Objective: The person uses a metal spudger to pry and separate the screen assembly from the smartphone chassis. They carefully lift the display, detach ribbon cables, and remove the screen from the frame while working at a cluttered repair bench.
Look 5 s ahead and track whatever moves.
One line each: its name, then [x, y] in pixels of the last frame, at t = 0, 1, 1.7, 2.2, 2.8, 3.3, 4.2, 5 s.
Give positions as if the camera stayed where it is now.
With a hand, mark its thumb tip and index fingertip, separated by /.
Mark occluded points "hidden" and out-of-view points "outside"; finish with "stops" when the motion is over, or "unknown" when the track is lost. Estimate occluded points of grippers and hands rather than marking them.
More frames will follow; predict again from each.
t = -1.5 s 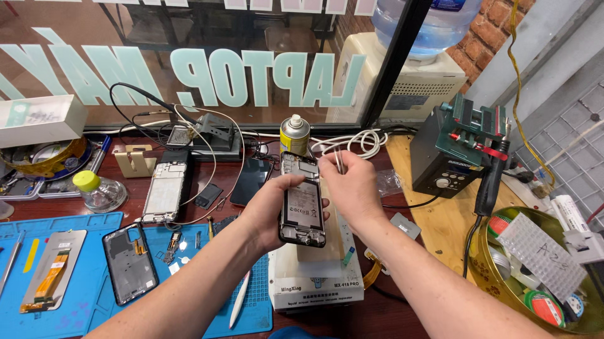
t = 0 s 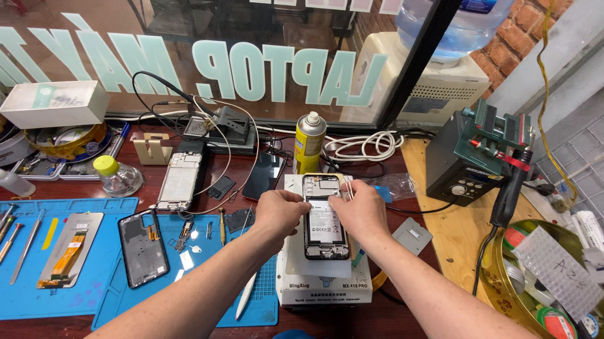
silver-backed phone screen assembly: [179, 181] [183, 174] [289, 215] [299, 225] [294, 227] [294, 233] [299, 240] [296, 238]
thin metal prying tool: [349, 189] hidden [330, 175] [329, 165] [341, 167] [344, 187] [352, 174] [326, 192]
left hand: [309, 207]/[303, 205] [189, 181]/[178, 177] [284, 175]/[298, 182] [303, 174]/[307, 183] [303, 179]/[305, 190] [302, 191]/[304, 200] [308, 202]/[311, 211] [308, 201]/[307, 203]
right hand: [331, 198]/[344, 191] [309, 170]/[308, 182] [309, 181]/[308, 175] [332, 176]/[329, 169] [340, 175]/[342, 175] [345, 196]/[347, 193] [354, 179]/[353, 175] [327, 196]/[325, 186]

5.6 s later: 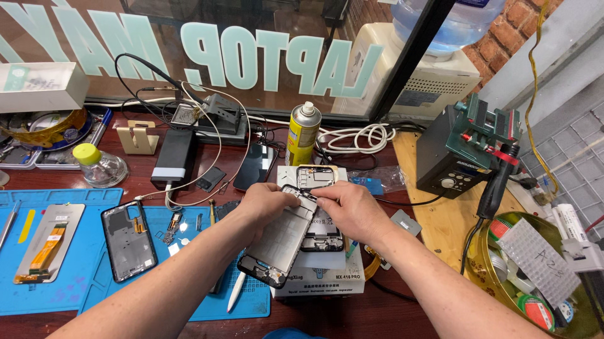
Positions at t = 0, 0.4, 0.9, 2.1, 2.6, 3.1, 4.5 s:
silver-backed phone screen assembly: [279, 236] [277, 236] [276, 235] [274, 231] [274, 232] [274, 233] [278, 223]
thin metal prying tool: [312, 195] [310, 195] [311, 195] [314, 190] [317, 189] [315, 191] [338, 175]
left hand: [297, 202]/[293, 201] [298, 200]/[293, 201] [298, 199]/[292, 202] [299, 201]/[291, 202] [300, 200]/[293, 203] [299, 201]/[293, 203] [285, 183]/[288, 186]
right hand: [320, 201]/[313, 193] [317, 204]/[312, 194] [317, 203]/[316, 197] [308, 201]/[304, 192] [309, 198]/[306, 190] [309, 199]/[307, 191] [335, 179]/[330, 187]

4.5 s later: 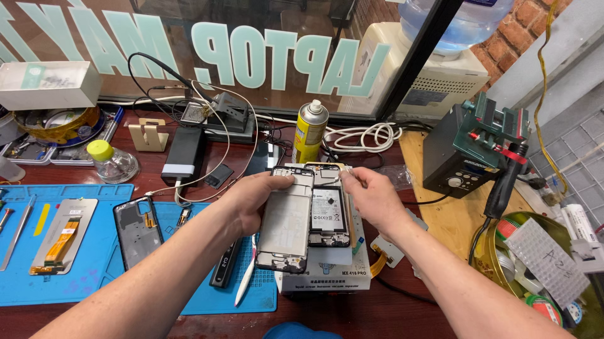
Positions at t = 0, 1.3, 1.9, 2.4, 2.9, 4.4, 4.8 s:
silver-backed phone screen assembly: [286, 218] [284, 225] [283, 226] [283, 226] [305, 206] [332, 207] [331, 208]
thin metal prying tool: [345, 171] [313, 179] [309, 183] [310, 183] [339, 166] [314, 166] [315, 166]
left hand: [293, 179]/[296, 182] [299, 188]/[297, 189] [300, 189]/[298, 190] [300, 189]/[297, 190] [285, 172]/[288, 163] [311, 166]/[316, 164] [311, 168]/[315, 164]
right hand: [342, 176]/[338, 184] [316, 180]/[315, 174] [312, 187]/[312, 179] [315, 189]/[313, 184] [327, 168]/[327, 171] [320, 166]/[320, 162] [321, 168]/[321, 164]

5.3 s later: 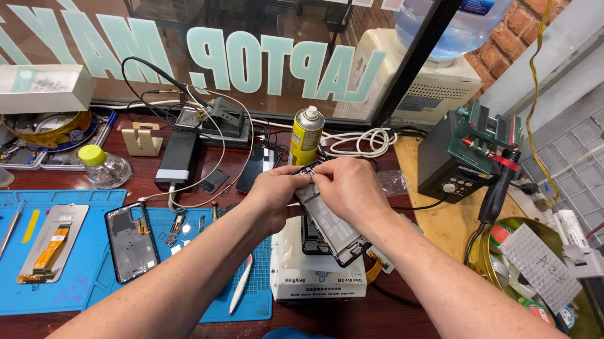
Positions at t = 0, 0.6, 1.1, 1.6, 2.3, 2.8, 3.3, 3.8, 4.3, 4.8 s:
silver-backed phone screen assembly: [327, 217] [327, 216] [324, 215] [326, 215] [310, 213] [255, 214] [263, 206] stops
thin metal prying tool: [311, 173] [316, 171] hidden hidden [334, 155] [326, 166] stops
left hand: [308, 176]/[313, 171] [313, 174]/[318, 168] [315, 174]/[318, 170] [315, 174]/[318, 168] [296, 173]/[296, 163] [272, 177]/[284, 168] [311, 173]/[316, 168] [309, 183]/[319, 171] [309, 189]/[322, 177] [307, 194]/[323, 179]
right hand: [315, 175]/[313, 169] [321, 173]/[320, 162] [323, 183]/[319, 170] [326, 174]/[322, 165] [339, 165]/[336, 158] [335, 175]/[332, 172] [330, 180]/[329, 179] stops

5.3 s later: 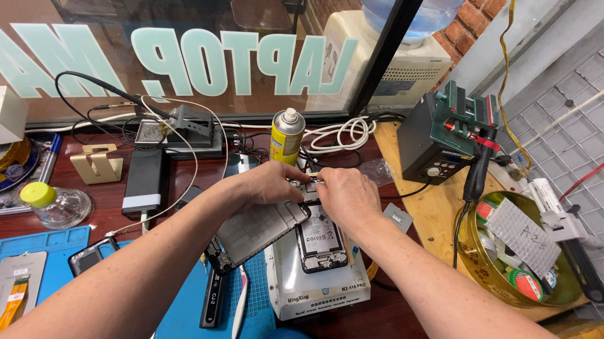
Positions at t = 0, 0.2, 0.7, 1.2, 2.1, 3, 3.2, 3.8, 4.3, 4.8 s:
silver-backed phone screen assembly: [255, 228] [256, 229] [254, 233] [257, 234] [262, 237] [270, 240] [269, 246] [277, 264] stops
thin metal prying tool: [314, 175] [315, 174] [313, 175] [313, 176] [315, 176] [339, 214] [336, 214] [341, 208] [334, 186] [334, 191]
left hand: [297, 203]/[310, 182] [299, 201]/[311, 182] [299, 201]/[304, 181] [299, 202]/[302, 185] [301, 202]/[304, 188] [281, 192]/[288, 185] [281, 196]/[288, 190] [313, 209]/[311, 211] [318, 198]/[319, 206] [318, 202]/[314, 206]
right hand: [319, 186]/[320, 179] [323, 186]/[324, 183] [321, 185]/[321, 183] [322, 186]/[322, 185] [324, 186]/[324, 185] [328, 223]/[322, 212] [328, 224]/[324, 213] [336, 193]/[333, 197] [324, 194]/[324, 200] [320, 199]/[318, 199]

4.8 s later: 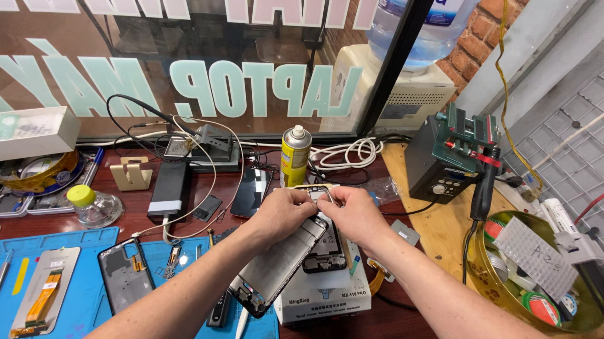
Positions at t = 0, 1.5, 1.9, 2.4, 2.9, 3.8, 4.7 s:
silver-backed phone screen assembly: [278, 261] [274, 250] stops
thin metal prying tool: [332, 197] [341, 177] [330, 175] [323, 183] [321, 184] [325, 177] [324, 175]
left hand: [317, 206]/[314, 211] [309, 196]/[309, 204] [309, 198]/[300, 181] [309, 200]/[302, 183] [310, 204]/[313, 187] [311, 207]/[306, 189] [314, 207]/[302, 185]
right hand: [319, 203]/[317, 204] [330, 183]/[331, 177] [323, 182]/[324, 176] [319, 189]/[317, 183] [320, 188]/[318, 184] stops

